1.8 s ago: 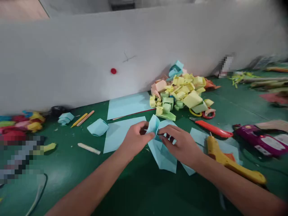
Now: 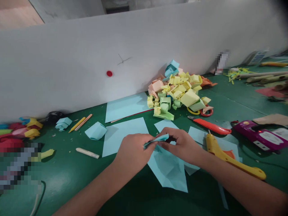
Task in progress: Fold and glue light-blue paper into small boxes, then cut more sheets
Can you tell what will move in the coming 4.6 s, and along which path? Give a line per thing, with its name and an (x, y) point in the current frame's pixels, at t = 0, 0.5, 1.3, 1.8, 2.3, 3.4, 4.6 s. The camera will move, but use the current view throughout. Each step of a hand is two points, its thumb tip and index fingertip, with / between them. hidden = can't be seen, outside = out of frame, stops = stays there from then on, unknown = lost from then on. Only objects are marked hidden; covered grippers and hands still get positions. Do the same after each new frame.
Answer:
folded light-blue paper: (166, 162) (168, 160) (169, 163) (169, 162) (168, 165) (166, 170) (165, 165)
left hand: (155, 143)/(154, 148) (155, 139)/(154, 142) (157, 143)/(151, 145) (154, 147)/(155, 148) (152, 143)/(146, 152) (155, 150)/(151, 146) (151, 146)/(155, 147)
right hand: (161, 143)/(160, 143) (161, 139)/(169, 141) (162, 142)/(170, 143) (164, 142)/(170, 142) (163, 145)/(167, 145) (163, 150)/(167, 149) (165, 145)/(171, 146)

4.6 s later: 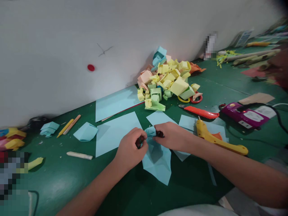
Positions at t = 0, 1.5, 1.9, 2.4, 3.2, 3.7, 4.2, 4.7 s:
folded light-blue paper: (157, 157) (158, 157) (157, 156) (158, 158) (159, 162) (163, 160) (157, 161) (156, 162)
left hand: (143, 141)/(146, 142) (144, 137)/(145, 137) (145, 140)/(149, 140) (145, 139)/(149, 139) (150, 143)/(149, 139) (147, 142)/(140, 147) (143, 144)/(142, 148) (144, 144)/(141, 149)
right hand: (157, 138)/(162, 138) (157, 137)/(161, 138) (157, 137)/(162, 137) (157, 138)/(160, 139) (156, 141)/(159, 143) (157, 143)/(160, 141) (155, 141)/(154, 142) (157, 142)/(155, 143)

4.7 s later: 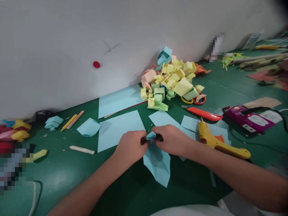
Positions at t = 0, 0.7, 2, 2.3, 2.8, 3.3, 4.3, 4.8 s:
folded light-blue paper: (157, 160) (151, 163) (156, 159) (156, 159) (155, 160) (158, 158) (156, 156) (153, 161)
left hand: (145, 142)/(143, 146) (143, 143)/(146, 143) (144, 140)/(141, 147) (147, 140)/(143, 145) (145, 145)/(152, 143) (149, 142)/(151, 140) (145, 134)/(149, 135) (146, 135)/(154, 135)
right hand: (158, 140)/(157, 141) (158, 142)/(151, 143) (153, 138)/(154, 142) (157, 139)/(158, 141) (160, 140)/(155, 140) (160, 141)/(154, 140) (151, 127)/(152, 130) (149, 136)/(147, 130)

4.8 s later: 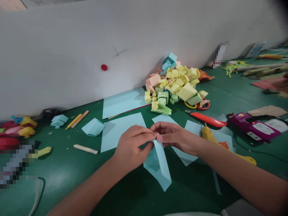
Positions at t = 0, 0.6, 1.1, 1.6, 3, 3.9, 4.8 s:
folded light-blue paper: (158, 163) (158, 163) (159, 167) (162, 168) (164, 169) (170, 167) (174, 168)
left hand: (152, 137)/(160, 137) (146, 138)/(157, 137) (151, 143)/(163, 142) (151, 141)/(167, 138) (149, 138)/(156, 140) (150, 147)/(148, 149) (150, 160)/(165, 139)
right hand: (155, 137)/(152, 131) (152, 147)/(145, 133) (153, 150)/(143, 136) (154, 146)/(144, 135) (155, 140)/(145, 135) (152, 139)/(143, 142) (155, 135)/(150, 141)

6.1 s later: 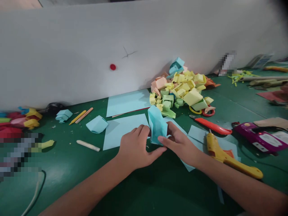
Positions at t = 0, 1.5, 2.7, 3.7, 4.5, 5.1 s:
folded light-blue paper: (157, 126) (157, 142) (159, 145) (158, 146) (161, 139) (161, 138)
left hand: (164, 145)/(149, 138) (151, 136)/(154, 133) (153, 142)/(155, 118) (153, 141)/(155, 130) (159, 140)/(153, 134) (154, 138)/(153, 142)
right hand: (158, 136)/(160, 133) (163, 135)/(158, 136) (162, 138)/(160, 138) (163, 140)/(163, 139) (163, 135)/(169, 136) (162, 134)/(165, 134)

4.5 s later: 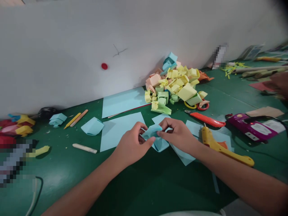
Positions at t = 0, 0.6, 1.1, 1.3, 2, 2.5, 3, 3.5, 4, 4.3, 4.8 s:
folded light-blue paper: (156, 137) (156, 136) (156, 136) (155, 138) (156, 146) (155, 143) (155, 146) (154, 148) stops
left hand: (154, 138)/(148, 132) (149, 136)/(149, 140) (151, 137)/(152, 139) (152, 138)/(146, 136) (153, 144)/(144, 144) (149, 142)/(145, 143) (148, 144)/(144, 146) (148, 144)/(143, 147) (149, 145)/(154, 147) (154, 144)/(152, 144) (150, 145)/(150, 147)
right hand: (158, 133)/(164, 134) (157, 132)/(160, 131) (156, 135)/(159, 133) (156, 137)/(157, 134) (154, 144)/(154, 142) (156, 140)/(154, 137) (160, 142)/(156, 142) (160, 144)/(157, 143) (164, 142)/(158, 143) (162, 143)/(155, 144) (160, 144)/(155, 143)

